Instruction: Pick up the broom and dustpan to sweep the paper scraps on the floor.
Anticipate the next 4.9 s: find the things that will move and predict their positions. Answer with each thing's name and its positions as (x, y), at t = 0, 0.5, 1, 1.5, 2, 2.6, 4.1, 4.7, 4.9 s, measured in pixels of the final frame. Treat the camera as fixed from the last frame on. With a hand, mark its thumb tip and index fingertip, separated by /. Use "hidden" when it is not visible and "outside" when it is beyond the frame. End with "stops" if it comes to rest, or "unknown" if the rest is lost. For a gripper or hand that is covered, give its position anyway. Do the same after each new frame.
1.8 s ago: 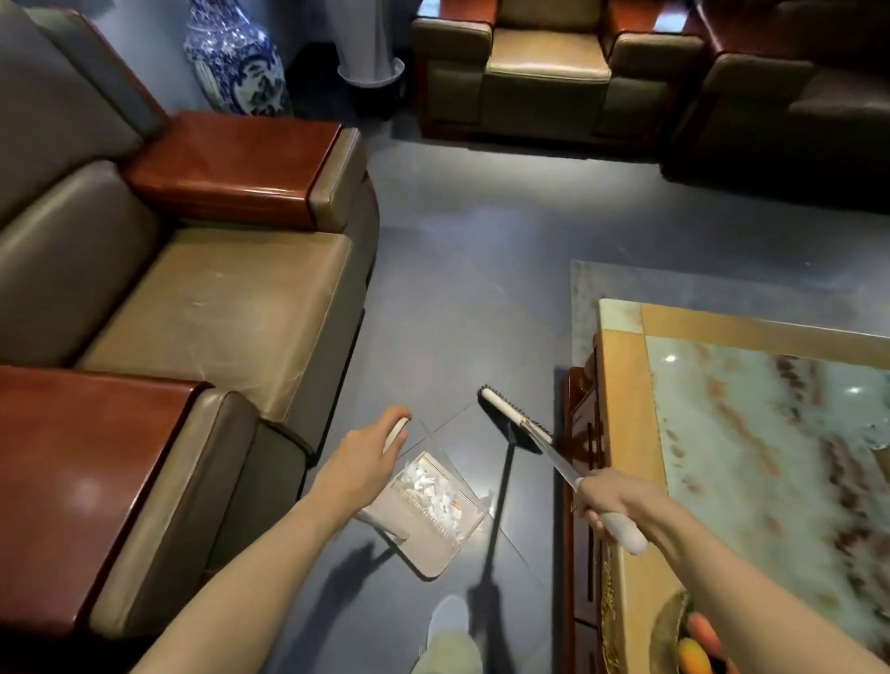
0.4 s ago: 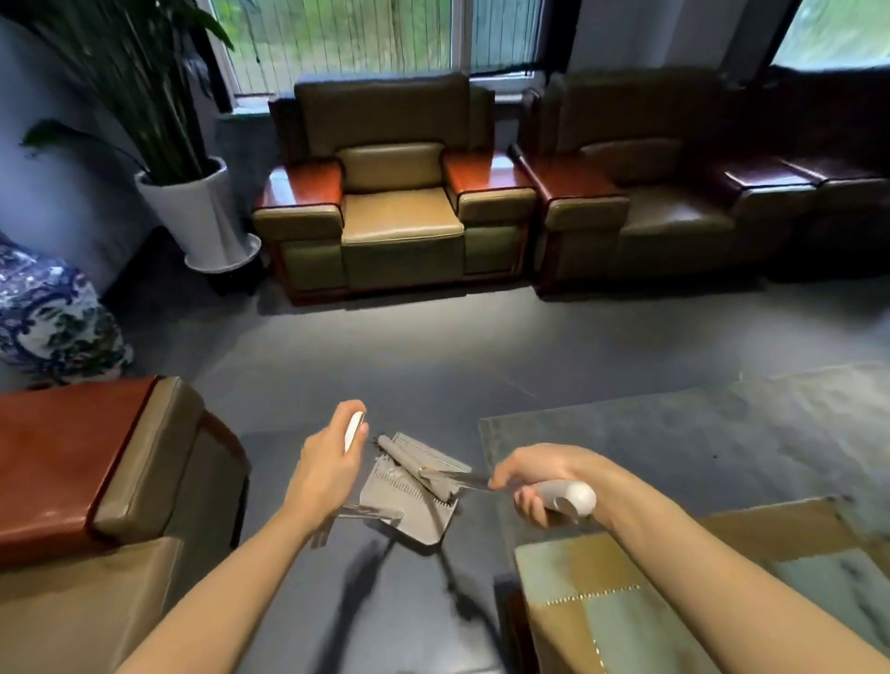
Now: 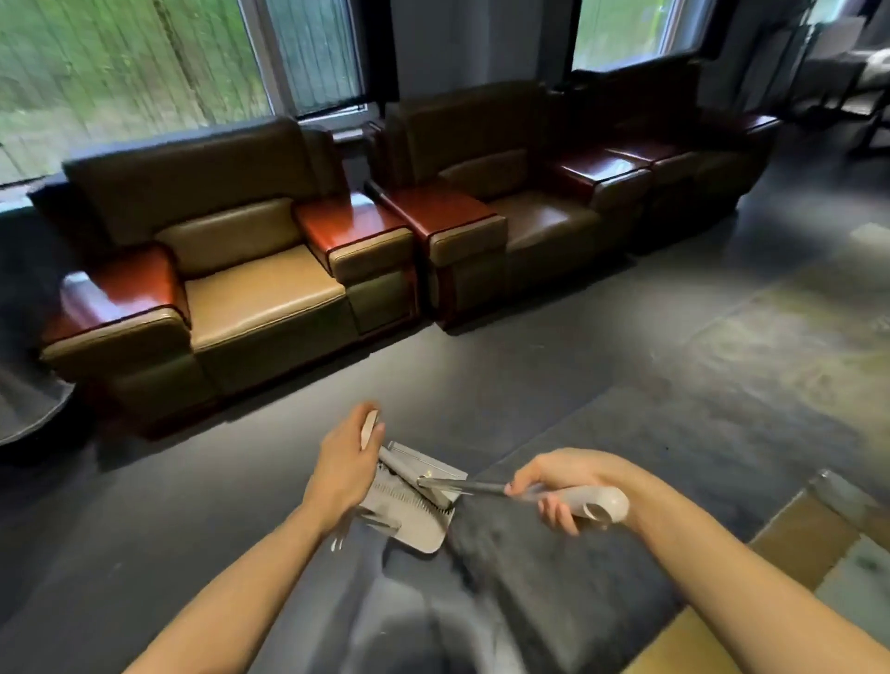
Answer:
beige long-handled dustpan: (413, 506) (521, 316) (583, 215) (655, 166) (737, 141) (811, 119) outside outside outside
broom with white grip: (466, 486) (556, 298) (613, 214) (675, 161) (759, 135) (835, 119) outside outside outside
pile of white paper scraps: hidden hidden hidden hidden hidden (815, 116) outside outside outside
left hand: (380, 423)/(384, 416) (507, 262)/(511, 255) (588, 177)/(592, 174) (667, 134)/(671, 132) (747, 110)/(749, 108) (812, 95)/(818, 90) outside outside outside
right hand: (509, 501)/(525, 498) (569, 317)/(575, 310) (627, 223)/(626, 225) (680, 174)/(685, 166) (763, 142)/(762, 140) (839, 128)/(841, 130) outside outside outside

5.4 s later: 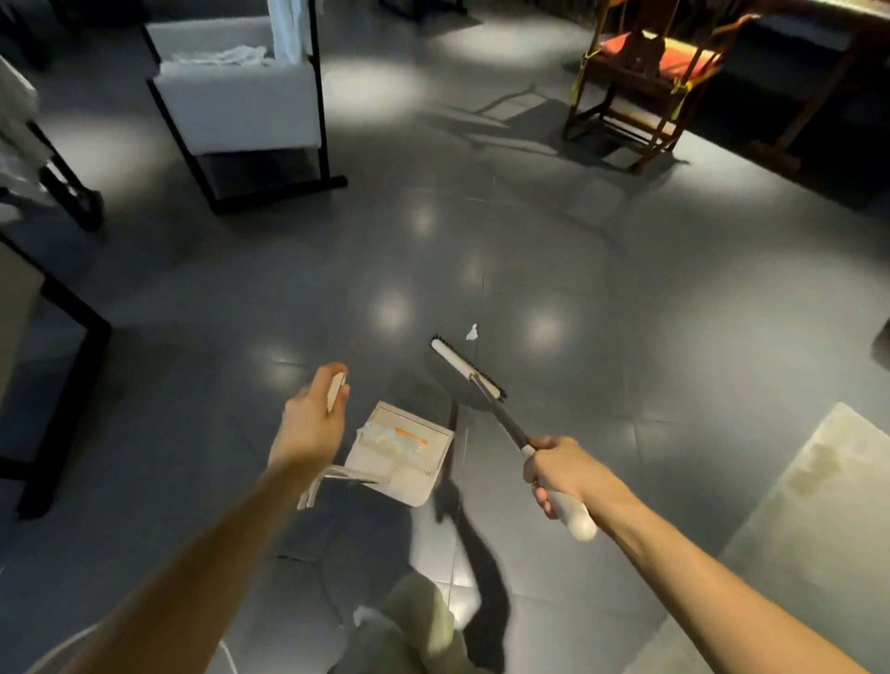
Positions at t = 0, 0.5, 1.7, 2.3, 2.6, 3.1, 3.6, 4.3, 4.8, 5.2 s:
beige long-handled dustpan: (398, 456) (434, 309) (396, 306) (67, 654) outside outside hidden hidden hidden hidden
broom with white grip: (503, 418) (514, 266) (407, 248) (25, 540) outside hidden hidden hidden hidden hidden
pile of white paper scraps: (396, 442) (426, 296) (383, 294) (31, 653) outside outside hidden hidden hidden hidden
left hand: (340, 384)/(346, 372) (404, 270)/(409, 269) (323, 286)/(319, 280) outside outside unknown
right hand: (532, 478)/(517, 457) (533, 297)/(527, 293) (449, 240)/(436, 247) (113, 474)/(105, 479) outside unknown

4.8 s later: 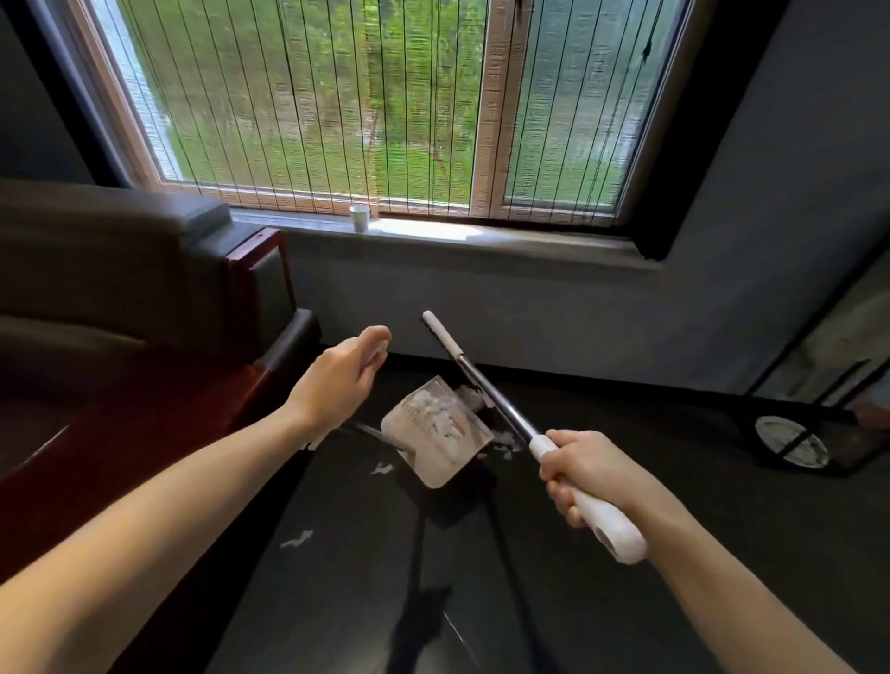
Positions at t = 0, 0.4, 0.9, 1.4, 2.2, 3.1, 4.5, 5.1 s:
beige long-handled dustpan: (434, 434) (473, 360) (479, 341) (483, 334) (477, 341) (478, 344) (484, 349) (464, 312)
broom with white grip: (499, 402) (535, 366) (546, 378) (547, 387) (549, 399) (555, 388) (569, 415) (565, 393)
pile of white paper scraps: (438, 418) (478, 352) (489, 335) (502, 338) (498, 349) (504, 354) (491, 378) (465, 401)
left hand: (379, 353)/(386, 332) (449, 350)/(465, 325) (485, 312)/(504, 287) (514, 423)/(544, 400) (488, 411)/(469, 402) (513, 415)/(503, 399) (455, 534)/(434, 514) (417, 533)/(393, 510)
right hand: (542, 476)/(522, 445) (559, 441)/(556, 403) (575, 469)/(572, 425) (576, 478)/(574, 435) (579, 498)/(575, 448) (589, 486)/(583, 437) (596, 510)/(595, 465) (586, 478)/(584, 437)

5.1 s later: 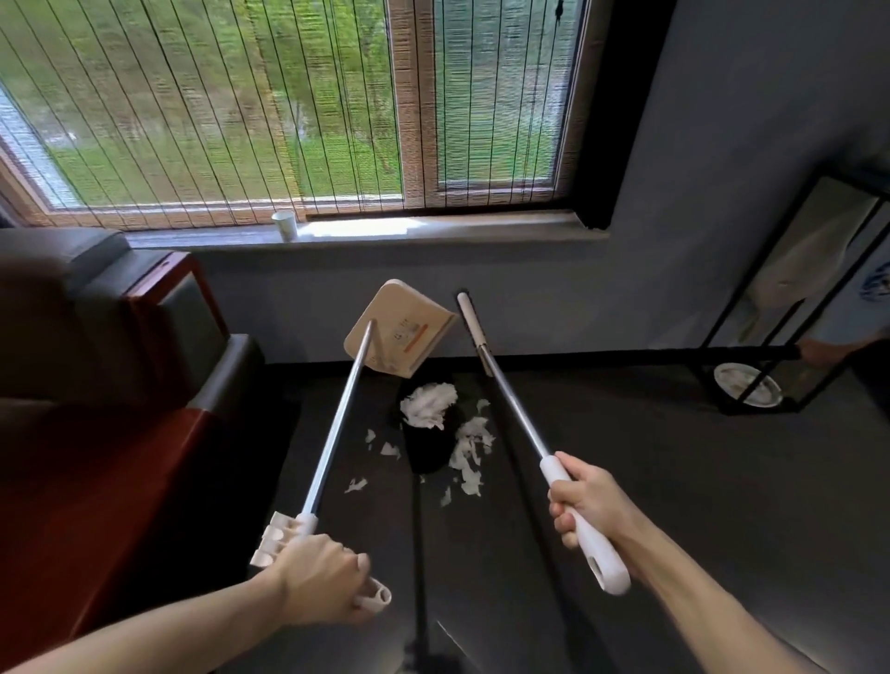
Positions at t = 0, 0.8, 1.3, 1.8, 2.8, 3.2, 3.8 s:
beige long-handled dustpan: (394, 331) (404, 521) (467, 451) (448, 449) (326, 562) (256, 590) (146, 630)
broom with white grip: (516, 406) (533, 402) (521, 371) (523, 406) (412, 478) (366, 433) (294, 512)
clump of torn white paper: (471, 450) (471, 450) (471, 450) (471, 450) (343, 597) (289, 653) (242, 660)
left hand: (371, 599)/(341, 576) (365, 464)/(361, 417) (400, 462)/(413, 417) (394, 439)/(407, 418) (265, 517)/(273, 491) (177, 586)/(184, 553) (65, 631)/(78, 597)
right hand: (549, 501)/(543, 450) (568, 451)/(559, 437) (553, 395)/(547, 390) (556, 427)/(557, 437) (476, 498)/(454, 488) (404, 449)/(397, 441) (331, 540)/(332, 532)

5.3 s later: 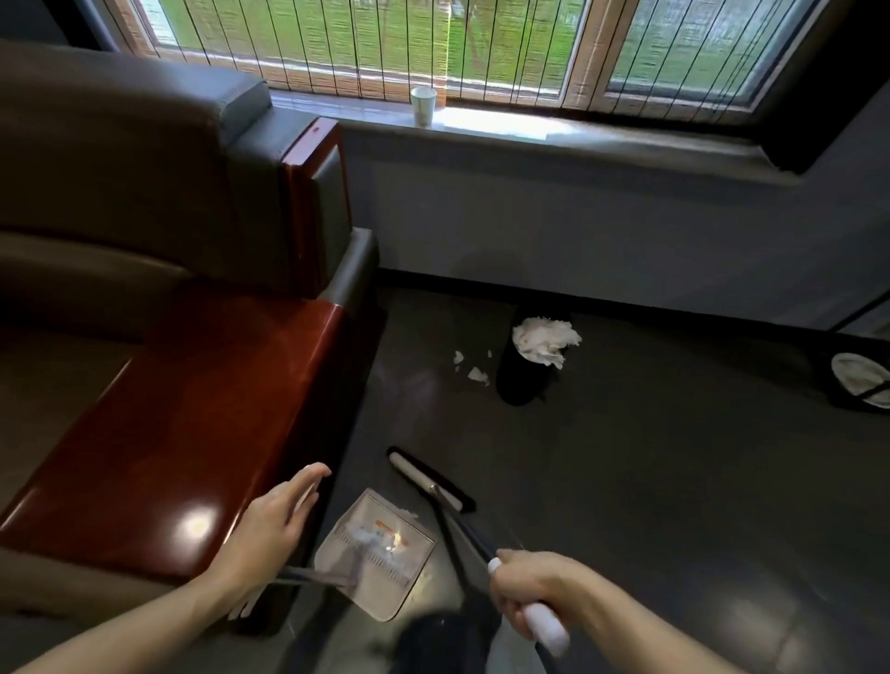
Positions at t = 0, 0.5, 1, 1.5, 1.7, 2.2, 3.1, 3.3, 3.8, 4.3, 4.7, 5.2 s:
beige long-handled dustpan: (373, 554) (374, 540) (427, 397) (435, 338) (433, 342) (411, 423) outside outside outside outside outside outside
broom with white grip: (466, 528) (449, 521) (503, 332) (504, 306) (485, 327) (485, 410) outside outside outside outside outside outside
clump of torn white paper: (378, 545) (382, 526) (429, 389) (440, 331) (438, 337) (420, 416) outside outside outside outside outside outside
left hand: (316, 496)/(331, 465) (308, 481)/(327, 452) (371, 361)/(385, 335) (396, 301)/(408, 285) (396, 302)/(410, 282) (376, 374)/(395, 355) outside outside outside outside outside outside
right hand: (508, 597)/(494, 580) (519, 608)/(492, 541) (534, 374)/(523, 349) (529, 331)/(521, 332) (513, 356)/(509, 362) (546, 455)/(531, 439) outside outside outside outside outside outside

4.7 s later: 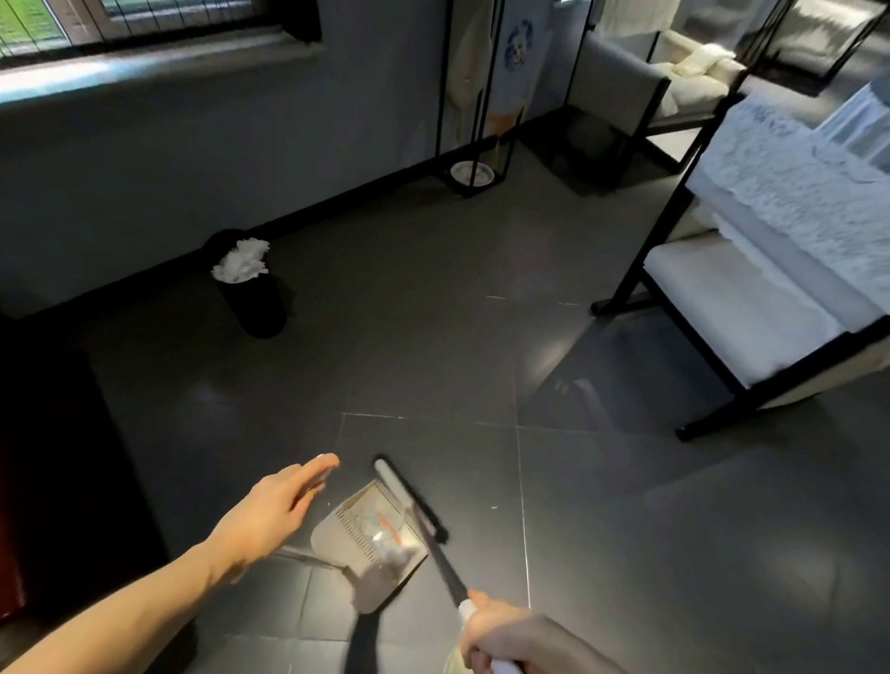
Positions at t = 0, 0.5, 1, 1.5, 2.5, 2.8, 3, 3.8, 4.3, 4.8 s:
beige long-handled dustpan: (369, 546) (335, 585) (256, 669) (232, 667) (224, 363) (195, 197) (167, 108) (197, 126) (179, 117) (191, 156)
broom with white grip: (438, 556) (446, 544) (501, 557) (342, 592) (303, 283) (305, 190) (310, 167) (322, 151) (315, 159) (304, 178)
clump of torn white paper: (384, 538) (347, 573) (261, 660) (232, 654) (234, 356) (209, 199) (177, 122) (266, 163) (282, 194) (282, 194)
left hand: (317, 492)/(338, 456) (262, 554)/(279, 509) (153, 663)/(172, 599) (129, 647)/(143, 588) (49, 344)/(56, 294) (58, 173)/(67, 120) (130, 109)/(145, 73) (280, 258)/(308, 233) (240, 281)/(209, 278) (268, 286)/(242, 281)
right hand: (469, 627)/(460, 602) (511, 614)/(483, 590) (534, 631)/(516, 620) (393, 669)/(363, 661) (344, 338)/(332, 314) (351, 238)/(339, 214) (354, 212)/(342, 191) (354, 187)/(348, 173) (348, 194)/(342, 179) (338, 212)/(329, 197)

